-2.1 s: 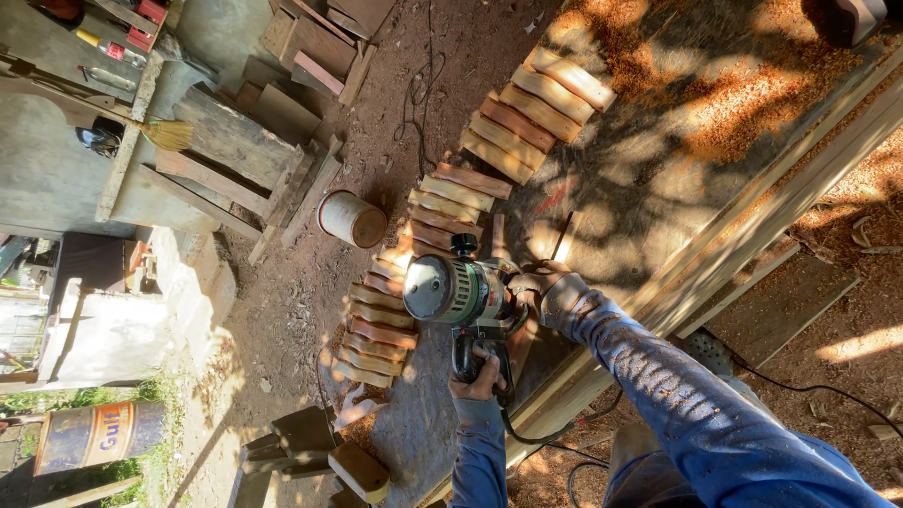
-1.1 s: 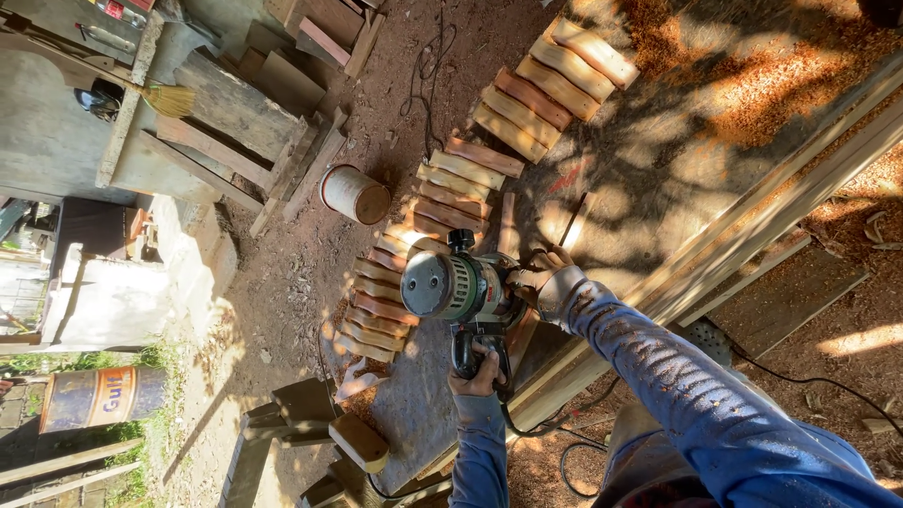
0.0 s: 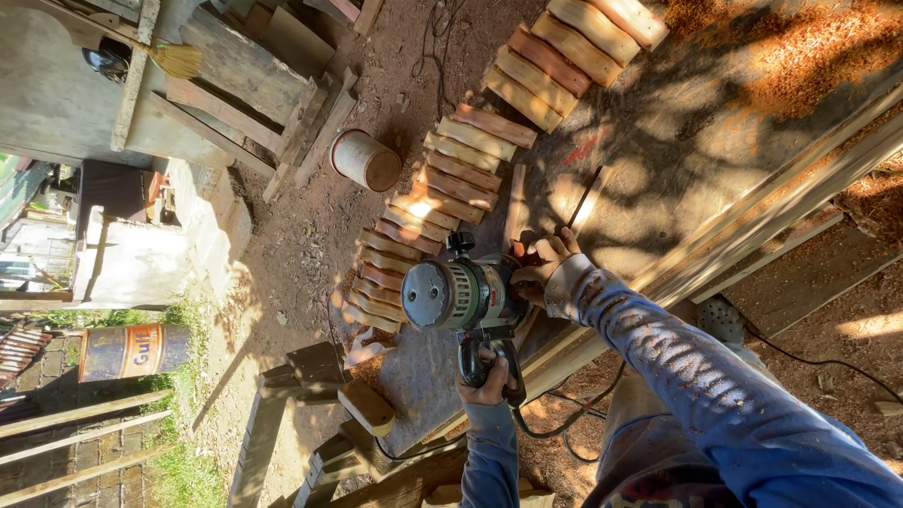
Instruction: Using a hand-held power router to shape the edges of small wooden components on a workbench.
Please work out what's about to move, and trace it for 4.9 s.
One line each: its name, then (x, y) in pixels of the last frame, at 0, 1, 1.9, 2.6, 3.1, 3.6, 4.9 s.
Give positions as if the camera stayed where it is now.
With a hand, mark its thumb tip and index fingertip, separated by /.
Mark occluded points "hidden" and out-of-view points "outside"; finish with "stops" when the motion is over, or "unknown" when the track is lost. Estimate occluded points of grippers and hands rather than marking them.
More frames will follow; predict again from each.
green and silver power router: (463, 295) (456, 319) (458, 327) (457, 330) (429, 324) (430, 342) (424, 341)
reddish curved wooden piece: (525, 254) (522, 253) (525, 249) (519, 250) (515, 284) (534, 300) (623, 276)
left hand: (502, 360)/(493, 355) (506, 385)/(493, 376) (511, 392)/(497, 383) (512, 396)/(498, 386) (445, 392)/(436, 382) (427, 376)/(411, 376) (413, 369)/(387, 336)
right hand: (520, 293)/(514, 276) (524, 311)/(512, 297) (528, 313)/(512, 301) (530, 314)/(515, 302) (545, 320)/(505, 281) (551, 302)/(524, 252) (680, 252)/(683, 227)

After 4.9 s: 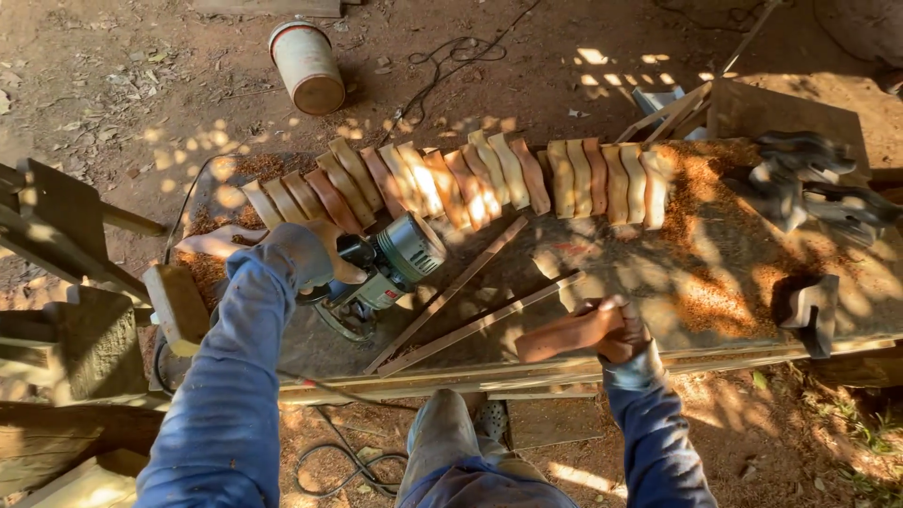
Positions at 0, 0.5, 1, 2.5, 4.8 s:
reddish curved wooden piece: (564, 336) (588, 345) (601, 319) (617, 302) (670, 176)
left hand: (366, 288)/(338, 238) (356, 282)/(335, 236) (355, 282)/(341, 251) (339, 258)/(334, 235) unknown
right hand: (616, 345)/(630, 331) (605, 345)/(617, 305) (624, 297)/(628, 275) (645, 293)/(620, 295) (653, 201)/(662, 198)

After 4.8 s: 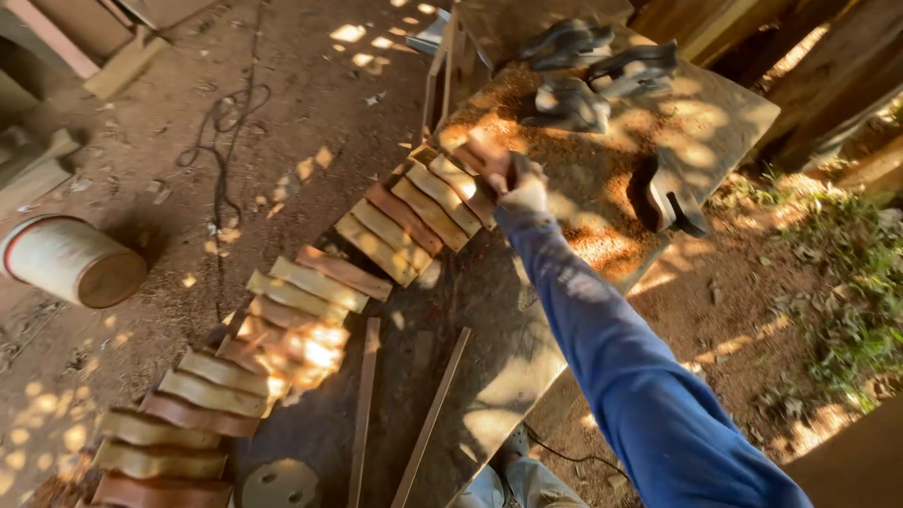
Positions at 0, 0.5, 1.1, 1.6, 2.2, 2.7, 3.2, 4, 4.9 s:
green and silver power router: hidden hidden (284, 501) outside outside (346, 419) (346, 411) (335, 406) (323, 408)
reddish curved wooden piece: (487, 155) (509, 169) stops
black curved wooden piece: (669, 195) (672, 202) (475, 333) (425, 384) (413, 438) (429, 423) (431, 408) (437, 399) (434, 401)
right hand: (493, 182)/(500, 167) (665, 227)/(702, 199) (497, 274)/(489, 260) (423, 402)/(430, 349) (443, 426)/(421, 380) (439, 435)/(421, 382) (424, 427)/(403, 399) (414, 414)/(407, 401) (416, 420)/(409, 400)

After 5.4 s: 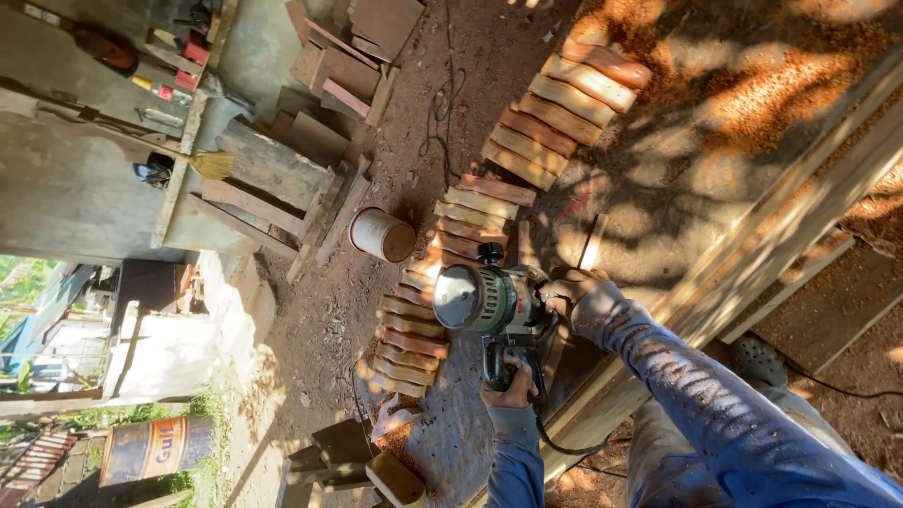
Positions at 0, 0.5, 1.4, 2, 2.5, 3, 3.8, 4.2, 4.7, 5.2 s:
green and silver power router: (487, 301) (486, 297) (483, 295) (482, 292) (483, 298) (481, 307) (476, 325) (477, 332) (477, 347) (475, 355)
left hand: (522, 368)/(513, 362) (523, 365)/(515, 357) (520, 360)/(511, 353) (520, 356)/(511, 351) (519, 364)/(510, 357) (511, 374)/(504, 368) (513, 390)/(506, 386) (515, 399)/(506, 394) (521, 409)/(511, 403) (531, 416)/(514, 406)
right hand: (554, 314)/(547, 294) (543, 302)/(536, 289) (544, 295)/(541, 284) (550, 275)/(547, 281) (540, 298)/(538, 288) (540, 305)/(539, 292) (525, 325)/(525, 311) (531, 332)/(528, 317) (533, 337)/(526, 323) (539, 339)/(529, 326)

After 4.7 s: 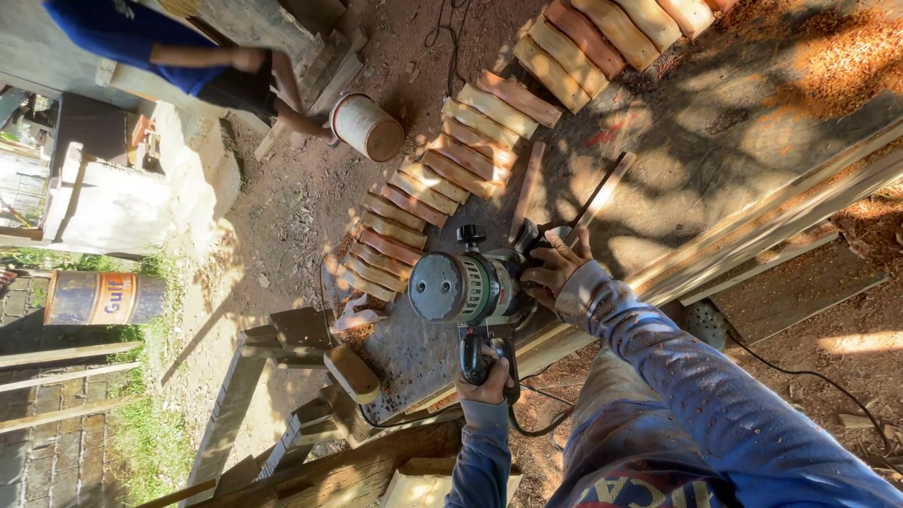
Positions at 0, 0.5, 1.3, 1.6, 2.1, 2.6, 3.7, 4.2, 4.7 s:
green and silver power router: (466, 291) (462, 299) (463, 307) (463, 309) (463, 312) (429, 314) (385, 343) (402, 345) (412, 336)
black curved wooden piece: (533, 243) (535, 239) (535, 239) (534, 241) (531, 243) (513, 261) (492, 249) (506, 263) (516, 253)
left hand: (503, 359)/(493, 353) (511, 367)/(495, 355) (518, 374)/(504, 364) (518, 377)/(504, 366) (517, 381)/(505, 369) (443, 386)/(426, 374) (381, 389)/(381, 372) (399, 396)/(398, 378) (409, 381)/(408, 370)
right hand: (527, 289)/(523, 273) (534, 292)/(525, 278) (537, 296)/(526, 282) (537, 299)/(526, 285) (535, 303)/(525, 289) (553, 308)/(529, 289) (538, 263)/(525, 234) (530, 269)/(523, 264) (545, 290)/(541, 274)

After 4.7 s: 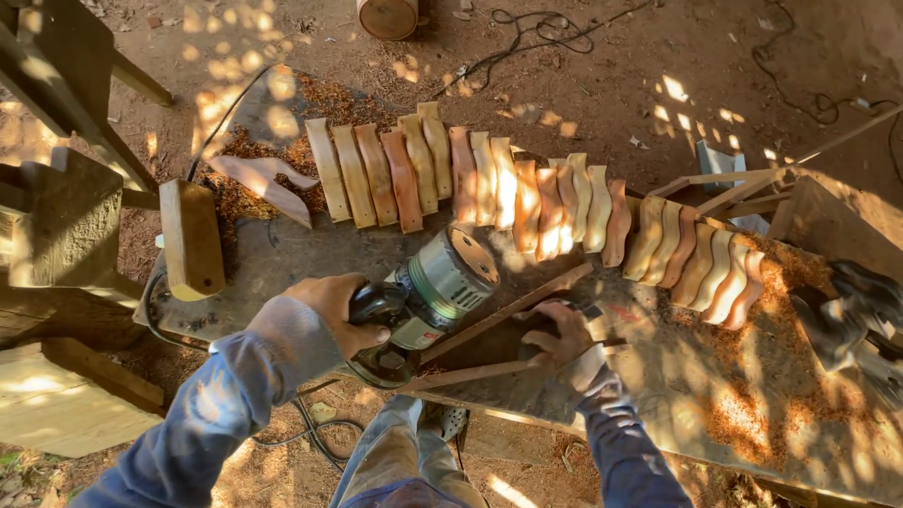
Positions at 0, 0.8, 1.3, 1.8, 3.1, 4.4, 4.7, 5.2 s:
green and silver power router: (427, 296) (427, 293) (426, 291) (431, 313) (514, 270) (490, 262) (480, 261) (477, 261)
black curved wooden piece: (553, 319) (629, 355) (629, 355) (629, 355) (577, 325) (576, 331) stops
right hand: (531, 359)/(524, 335) (531, 324)/(513, 292) (426, 327)/(448, 248) (487, 354)/(521, 264) (545, 329)/(555, 315) (535, 336)/(554, 327) (538, 334)/(573, 325) (539, 345)/(551, 329)

